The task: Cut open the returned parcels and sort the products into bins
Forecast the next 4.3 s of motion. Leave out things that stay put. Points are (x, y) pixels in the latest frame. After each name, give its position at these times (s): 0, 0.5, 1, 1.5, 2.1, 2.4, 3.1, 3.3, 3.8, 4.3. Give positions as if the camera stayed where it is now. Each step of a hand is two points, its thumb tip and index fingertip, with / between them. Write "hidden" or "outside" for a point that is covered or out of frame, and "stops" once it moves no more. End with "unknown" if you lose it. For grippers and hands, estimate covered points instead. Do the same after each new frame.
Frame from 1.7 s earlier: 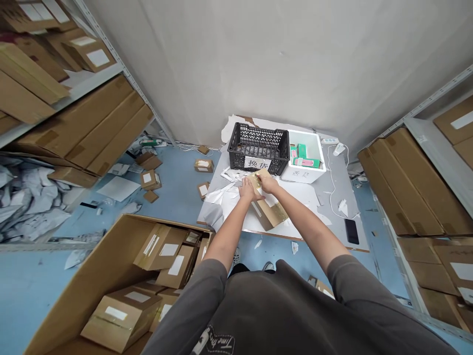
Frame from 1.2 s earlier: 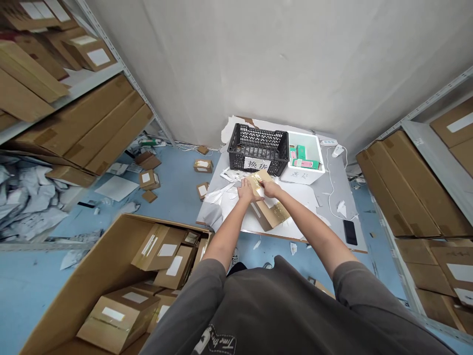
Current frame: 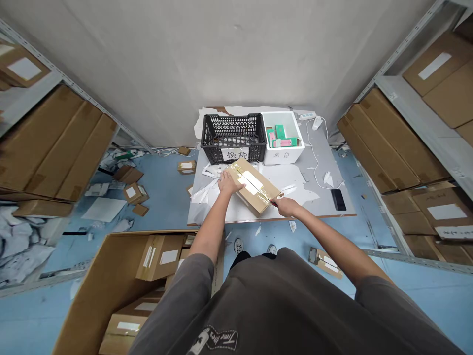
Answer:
red and black utility knife: (276, 203) (278, 206) (288, 210) (289, 203) (291, 196) (288, 187) (284, 184) (288, 192) (289, 195) (295, 201)
left hand: (245, 185)/(228, 171) (245, 184)/(231, 171) (255, 204)/(265, 194) (261, 209)/(267, 195) (271, 205)/(270, 190) (266, 205)/(268, 189) (273, 208)/(271, 189) (272, 209)/(271, 188) (272, 209)/(271, 188) (274, 205)/(271, 187)
right hand: (282, 210)/(274, 202) (284, 214)/(276, 203) (290, 217)/(287, 204) unknown

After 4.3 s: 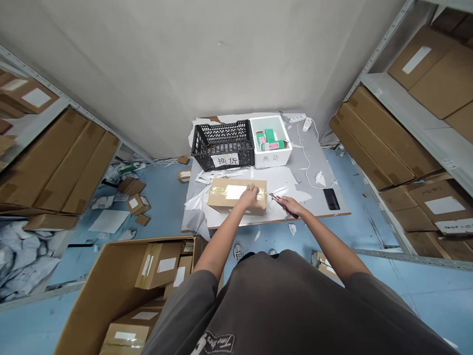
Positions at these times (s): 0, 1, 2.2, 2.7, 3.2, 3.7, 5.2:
taped brown cardboard parcel with white labels: (237, 194) (237, 194) (238, 195) (239, 191) (233, 193) (223, 193) (220, 192)
red and black utility knife: (281, 202) (275, 196) (261, 202) (258, 183) (252, 188) (235, 176) (265, 194)
left hand: (261, 208)/(258, 190) (257, 194)/(257, 186) (236, 186)/(235, 176) (227, 198)/(219, 188) (215, 207)/(221, 191) (236, 214)/(231, 198) (238, 188)/(240, 183)
right hand: (276, 198)/(280, 204) (275, 198)/(275, 195) (255, 205)/(260, 206) (252, 185)/(256, 186) (246, 190)/(250, 192) (234, 182)/(237, 178) (262, 194)/(265, 197)

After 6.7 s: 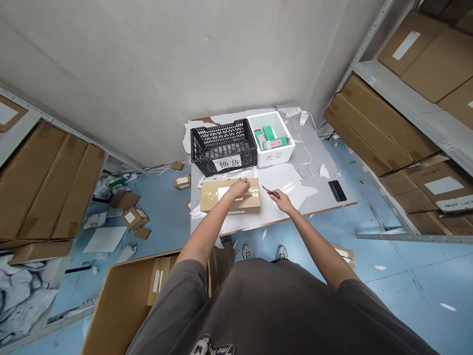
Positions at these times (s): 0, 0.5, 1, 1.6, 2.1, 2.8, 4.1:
taped brown cardboard parcel with white labels: (230, 195) (229, 195) (230, 196) (231, 196) (229, 196) (233, 194) (246, 194)
red and black utility knife: (273, 193) (276, 193) (269, 193) (266, 191) (288, 186) (299, 199) (297, 200)
left hand: (250, 196)/(249, 186) (251, 197)/(250, 177) (250, 191)/(250, 182) (251, 193)/(250, 185) (251, 194)/(250, 185) (248, 192)/(246, 185) (245, 210)/(229, 196)
right hand: (270, 195)/(270, 194) (275, 195)/(275, 195) (269, 196)/(268, 194) (266, 193)/(266, 192) (289, 186)/(288, 189) (300, 193)/(299, 197) (266, 196)/(272, 179)

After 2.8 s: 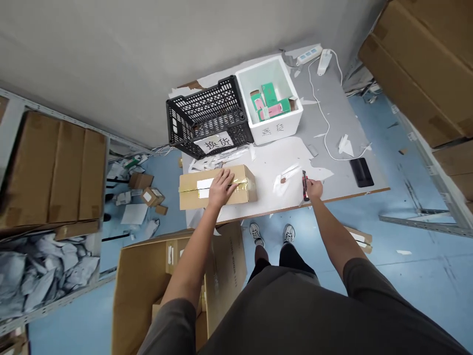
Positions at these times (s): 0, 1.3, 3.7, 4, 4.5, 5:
taped brown cardboard parcel with white labels: (217, 187) (233, 185) (233, 187) (218, 193) (214, 190) (214, 194)
left hand: (235, 184)/(234, 174) (231, 206)/(212, 190) (221, 212)/(230, 208) (211, 214)/(213, 211) (223, 214)/(212, 200) (227, 214)/(212, 204)
right hand: (308, 178)/(307, 182) (258, 188)/(266, 165) (242, 216)/(244, 197) (226, 229)/(217, 218) (295, 187)/(295, 176) (299, 183)/(299, 178)

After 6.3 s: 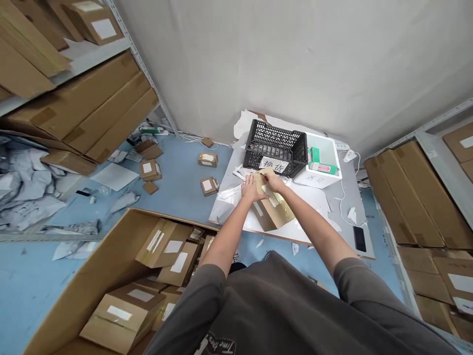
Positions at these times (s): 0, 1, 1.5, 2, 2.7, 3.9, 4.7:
taped brown cardboard parcel with white labels: (269, 203) (273, 199) (275, 200) (277, 198) (279, 193) (277, 201) (278, 201)
red and black utility knife: (264, 176) (287, 213) (294, 222) (307, 227) (323, 216) (321, 213) (329, 216)
left hand: (269, 196)/(256, 175) (266, 198)/(256, 175) (265, 198)/(255, 175) (268, 196)/(255, 177) (283, 214)/(292, 202) (296, 224)/(296, 203) (295, 205)/(297, 197)
right hand: (267, 185)/(264, 175) (292, 223)/(286, 215) (300, 233)/(291, 222) (310, 238)/(300, 223) (316, 217)/(313, 207) (312, 211)/(310, 213) (324, 212)/(321, 218)

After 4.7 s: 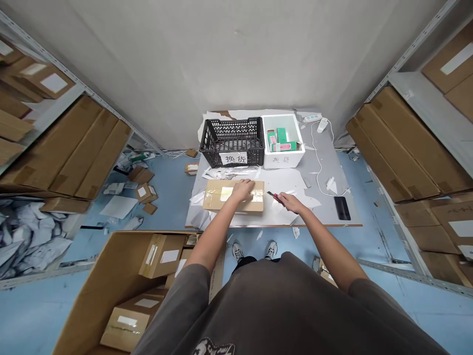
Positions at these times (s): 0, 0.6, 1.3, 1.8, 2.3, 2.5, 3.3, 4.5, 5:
taped brown cardboard parcel with white labels: (234, 195) (234, 195) (234, 196) (235, 195) (238, 190) (238, 190) (222, 193) (231, 192) (230, 192)
red and black utility knife: (278, 198) (272, 196) (278, 192) (265, 200) (265, 173) (261, 182) (253, 182) (267, 187) (264, 186)
left hand: (251, 195)/(254, 186) (252, 195)/(256, 186) (253, 195)/(256, 188) (225, 191)/(222, 179) (230, 200)/(224, 191) (230, 200)/(222, 192) (224, 207)/(228, 192) (254, 204)/(249, 183) (254, 205)/(248, 182)
right hand: (278, 195)/(279, 201) (273, 198)/(272, 197) (277, 193)/(276, 190) (258, 200)/(267, 201) (261, 171)/(263, 174) (256, 183)/(260, 186) (247, 186)/(254, 184) (264, 192)/(269, 193) (264, 189)/(270, 191)

